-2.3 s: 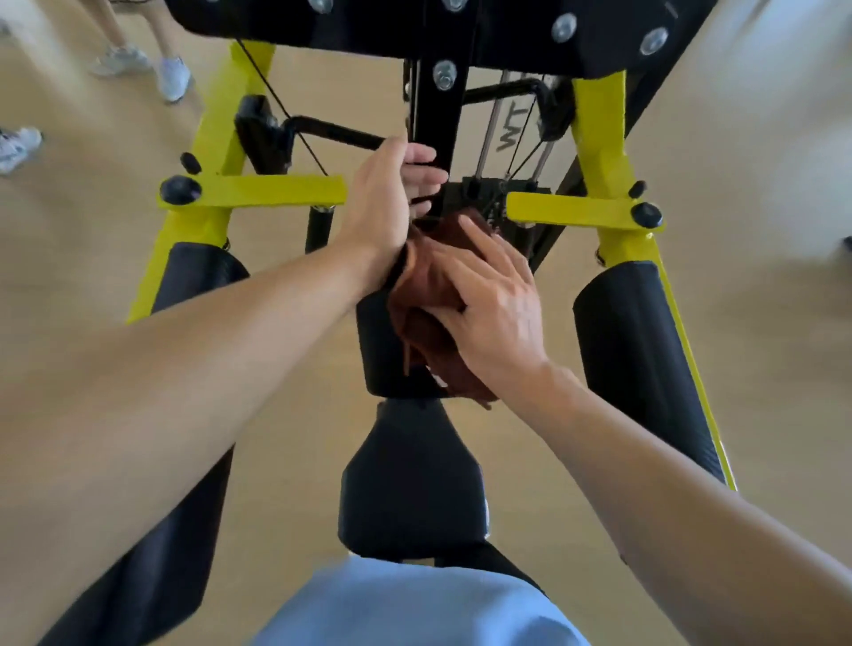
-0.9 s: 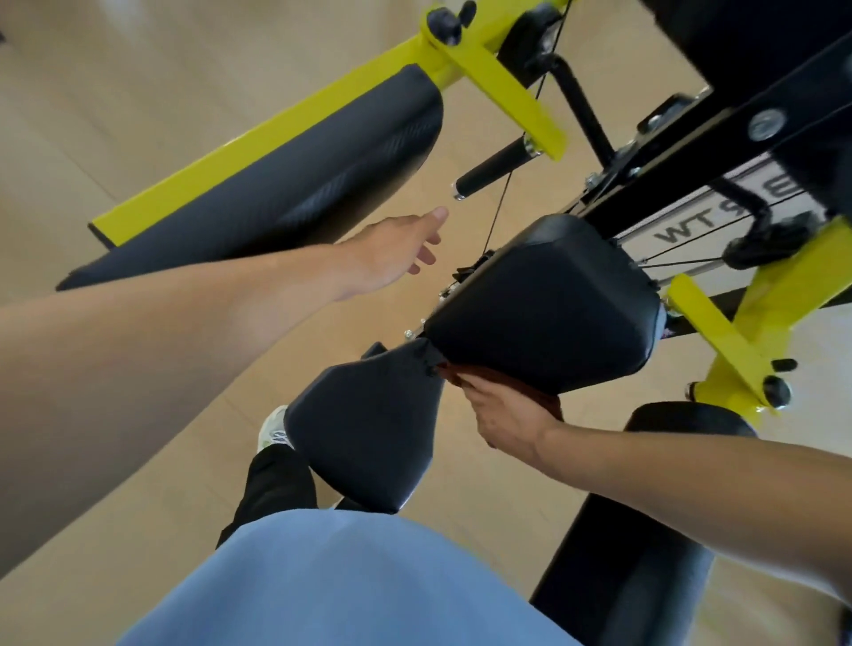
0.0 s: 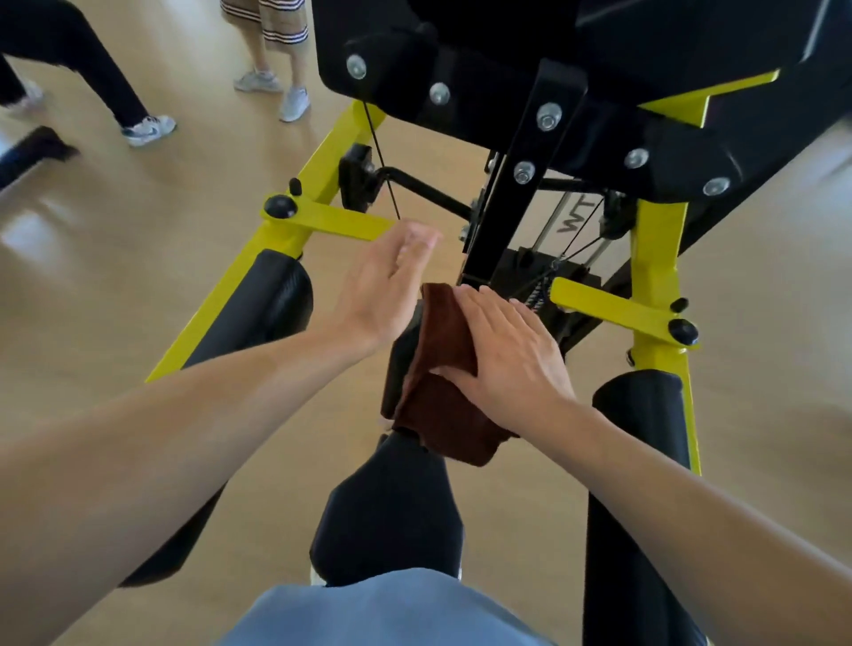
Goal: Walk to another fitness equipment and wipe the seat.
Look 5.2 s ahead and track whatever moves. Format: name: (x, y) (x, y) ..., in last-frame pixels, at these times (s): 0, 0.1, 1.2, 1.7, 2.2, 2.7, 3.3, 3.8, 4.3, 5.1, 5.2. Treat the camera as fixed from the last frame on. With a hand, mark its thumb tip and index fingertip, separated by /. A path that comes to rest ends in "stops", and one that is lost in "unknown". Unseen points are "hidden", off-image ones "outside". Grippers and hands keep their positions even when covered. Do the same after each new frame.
brown cleaning cloth: (450, 380) (439, 378) (437, 392) (456, 360) (506, 362) (476, 360) (480, 358) (477, 354) (473, 357) (398, 398) (411, 382)
left hand: (428, 233)/(445, 248) (426, 225)/(444, 240) (383, 267)/(413, 295) (427, 248)/(428, 262) (477, 352)/(480, 323) (468, 303)/(473, 331) (474, 309)/(465, 325) (487, 299)/(476, 310) (475, 323)/(481, 317) (329, 401)/(335, 361) (317, 384)/(327, 354)
right hand: (429, 361)/(457, 285) (414, 352)/(440, 280) (383, 345)/(397, 309) (467, 297)/(479, 324) (500, 283)/(511, 294) (495, 315)/(489, 327) (498, 319)/(488, 318) (495, 297)/(495, 331) (484, 321)/(479, 305) (372, 388)/(387, 370) (389, 417)/(393, 402)

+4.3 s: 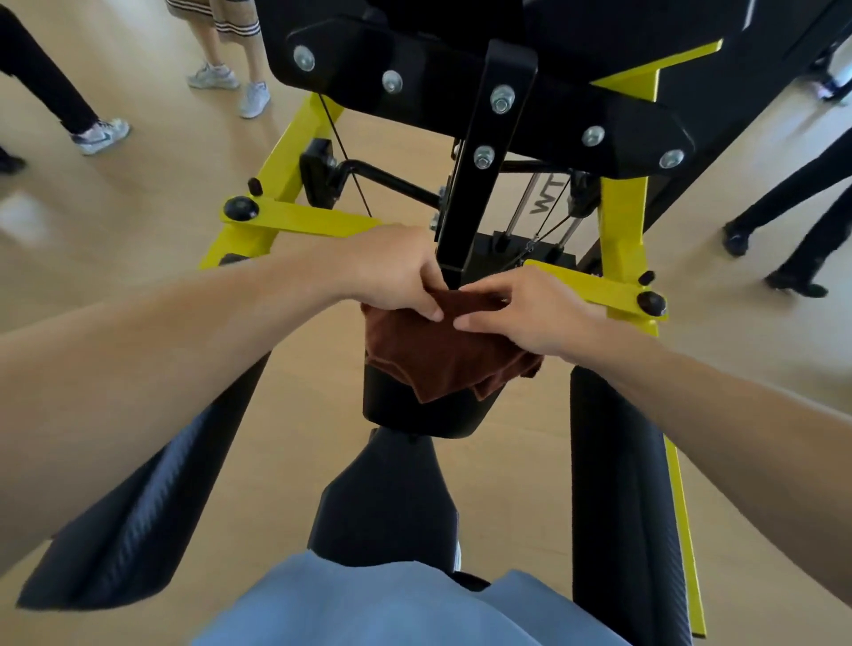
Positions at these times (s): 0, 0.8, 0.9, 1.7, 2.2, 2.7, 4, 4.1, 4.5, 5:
brown cleaning cloth: (446, 346) (377, 394) (389, 377) (434, 427) (455, 451) (517, 404) (385, 340) (387, 346) (418, 469) outside
left hand: (444, 313)/(451, 306) (307, 403)/(311, 363) (294, 388)/(302, 356) (327, 426)/(338, 404) (352, 330)/(368, 325) (484, 247)/(480, 280) (357, 368)/(370, 376) (357, 374)/(368, 377) (394, 468)/(396, 482) outside
right hand: (453, 311)/(448, 294) (350, 386)/(364, 367) (370, 413)/(373, 398) unknown

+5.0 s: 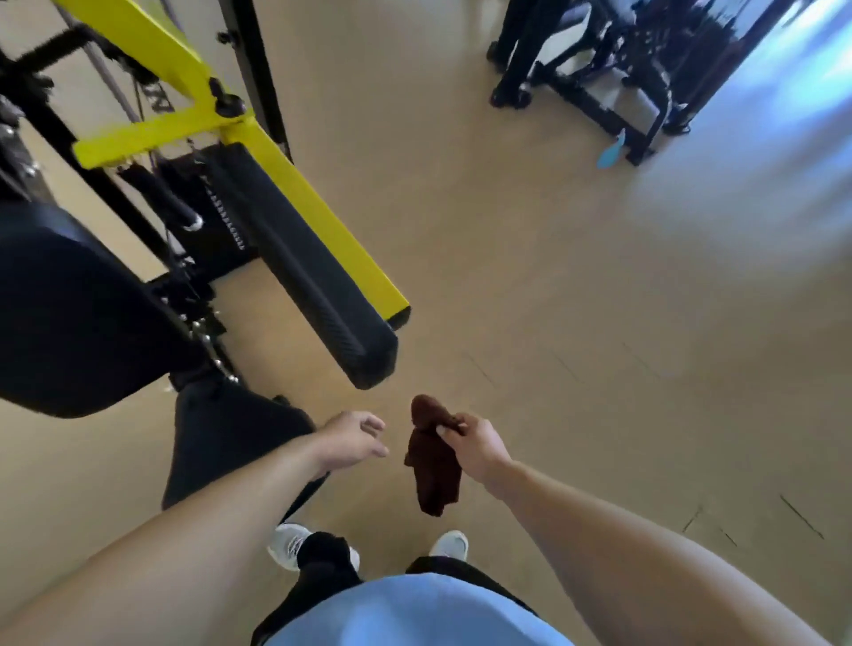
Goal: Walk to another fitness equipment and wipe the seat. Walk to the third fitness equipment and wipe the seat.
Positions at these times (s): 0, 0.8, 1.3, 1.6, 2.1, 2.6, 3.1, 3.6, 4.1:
brown cleaning cloth: (433, 456) (648, 286) (718, 192) (769, 149) (784, 74) (826, 12) (797, 15) (739, 28) (690, 53)
left hand: (390, 451)/(387, 431) (646, 254)/(637, 269) (695, 175)/(684, 185) (735, 134)/(724, 146) (765, 82)/(729, 93) (809, 43)/(801, 40) (767, 30)/(767, 32) (722, 31)/(722, 32) (683, 54)/(682, 57)
right hand: (440, 429)/(440, 433) (657, 300)/(656, 288) (750, 205)/(759, 201) (802, 153)/(806, 144) (815, 58)/(814, 54) outside (821, 1)/outside (755, 21)/(759, 28) (700, 50)/(692, 51)

